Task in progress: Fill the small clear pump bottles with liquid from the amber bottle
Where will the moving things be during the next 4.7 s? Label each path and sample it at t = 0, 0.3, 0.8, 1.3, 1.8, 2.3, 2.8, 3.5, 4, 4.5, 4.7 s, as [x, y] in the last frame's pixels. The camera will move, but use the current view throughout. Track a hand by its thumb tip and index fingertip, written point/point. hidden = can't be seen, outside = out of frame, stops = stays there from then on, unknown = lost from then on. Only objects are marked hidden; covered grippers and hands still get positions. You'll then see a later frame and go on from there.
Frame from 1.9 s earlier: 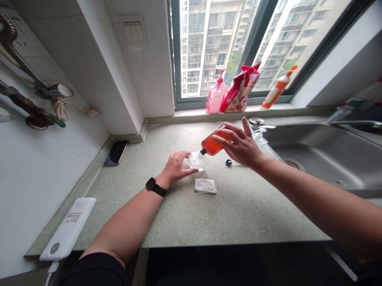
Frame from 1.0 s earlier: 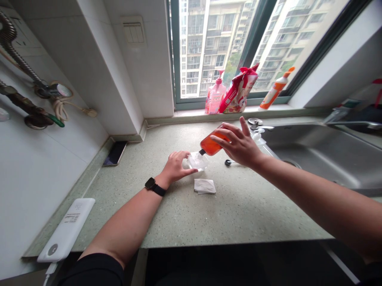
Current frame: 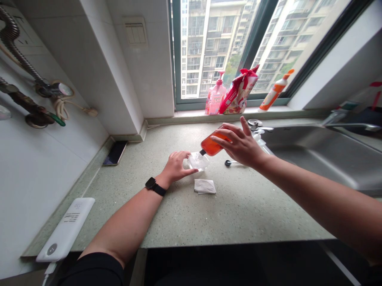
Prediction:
amber bottle: [214, 143] [214, 143] [214, 143] [213, 143] [212, 143] [208, 144] [205, 145] [203, 145] [201, 145] [204, 144] [206, 144]
right hand: [225, 143]/[210, 140] [224, 143]/[208, 140] [225, 143]/[208, 140] [225, 143]/[207, 141] [223, 143]/[205, 141] [219, 143]/[199, 144] [214, 144]/[195, 146] [209, 143]/[194, 145] [206, 145]/[191, 146] [210, 143]/[195, 144] [213, 143]/[197, 142]

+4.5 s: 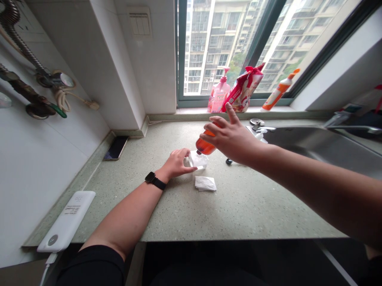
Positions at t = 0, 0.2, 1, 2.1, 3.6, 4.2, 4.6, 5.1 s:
amber bottle: [207, 141] [209, 141] [216, 144] [225, 140] stops
folded white tissue: [205, 184] [205, 184] [205, 184] [205, 184] [207, 157] [206, 159] [206, 158] [210, 158]
left hand: [197, 169]/[190, 158] [197, 169]/[190, 158] [197, 169]/[191, 157] [193, 166]/[189, 154] [194, 168]/[197, 154] [193, 168]/[199, 155] [193, 169]/[197, 155] [195, 170]/[194, 155]
right hand: [213, 140]/[198, 140] [216, 140]/[199, 139] [220, 152]/[218, 138] [232, 145]/[229, 144] [211, 161]/[203, 159] [210, 164]/[201, 165] [211, 162]/[200, 161] [209, 160]/[202, 157]

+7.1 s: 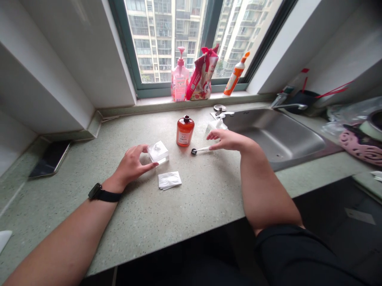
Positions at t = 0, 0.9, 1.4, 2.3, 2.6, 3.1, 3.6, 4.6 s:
small clear square bottle: [158, 153] [162, 156] [165, 158] [165, 161] stops
white pump head with tube: [206, 149] [184, 142] [179, 140] [163, 151] stops
left hand: [157, 163]/[150, 150] [161, 168]/[156, 152] [163, 171]/[159, 154] [165, 172]/[161, 153] [165, 172]/[161, 153] [164, 171]/[161, 153] [164, 171]/[164, 151] [163, 170]/[165, 153]
right hand: [208, 150]/[207, 142] [186, 146]/[186, 141] [180, 146]/[181, 139] [164, 157]/[162, 151] [164, 156]/[163, 151] [165, 156]/[159, 152] [167, 155]/[159, 152] [168, 157]/[159, 156]

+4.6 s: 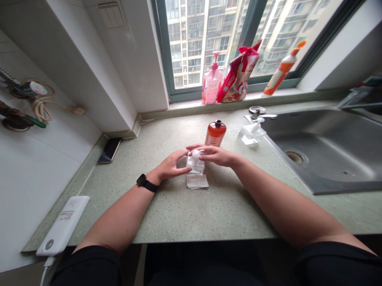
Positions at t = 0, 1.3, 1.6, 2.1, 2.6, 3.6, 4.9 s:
right hand: [198, 159]/[190, 157] [200, 156]/[197, 154] [202, 158]/[193, 150] [204, 158]/[195, 153] [206, 156]/[200, 154] [194, 164]/[194, 158] [194, 160]/[194, 155]

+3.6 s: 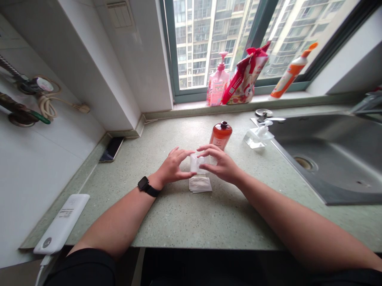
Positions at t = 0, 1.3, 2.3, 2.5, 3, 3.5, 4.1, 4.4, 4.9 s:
amber bottle: [220, 136] [220, 136] [220, 136] [220, 136] [220, 136] [220, 136] [218, 139] [202, 147] [192, 151]
small clear square bottle: [199, 164] [201, 164] [276, 149] [274, 148] [263, 143] [257, 142] stops
white pump head with tube: [199, 156] [202, 156] [280, 138] [279, 137] [270, 134] [264, 132] stops
left hand: [196, 174]/[196, 154] [196, 175]/[193, 154] [191, 163]/[190, 159] [191, 164]/[190, 159] [191, 164]/[190, 160] [190, 165]/[191, 161] [189, 165]/[192, 158] [193, 166]/[191, 147] [192, 164]/[188, 149]
right hand: [198, 166]/[198, 160] [197, 162]/[198, 157] [276, 144]/[274, 139] [273, 144]/[271, 139] [262, 139]/[260, 135] [277, 128]/[282, 111] [213, 143]/[227, 125] [201, 156]/[209, 131] [211, 157]/[209, 146]

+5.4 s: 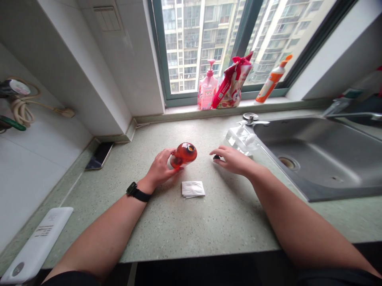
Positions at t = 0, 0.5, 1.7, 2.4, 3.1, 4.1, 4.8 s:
amber bottle: [184, 155] [185, 157] [187, 158] [186, 157] [187, 159] [203, 148] [226, 138]
black bottle cap: [217, 158] [210, 149] [205, 154] [204, 153] [205, 155] [212, 136] [230, 126]
right hand: [213, 162]/[210, 159] [209, 148]/[211, 149] [206, 149]/[207, 158] [205, 158]/[204, 151] [202, 157]/[204, 159] [204, 155]/[210, 135] [222, 141]/[233, 127]

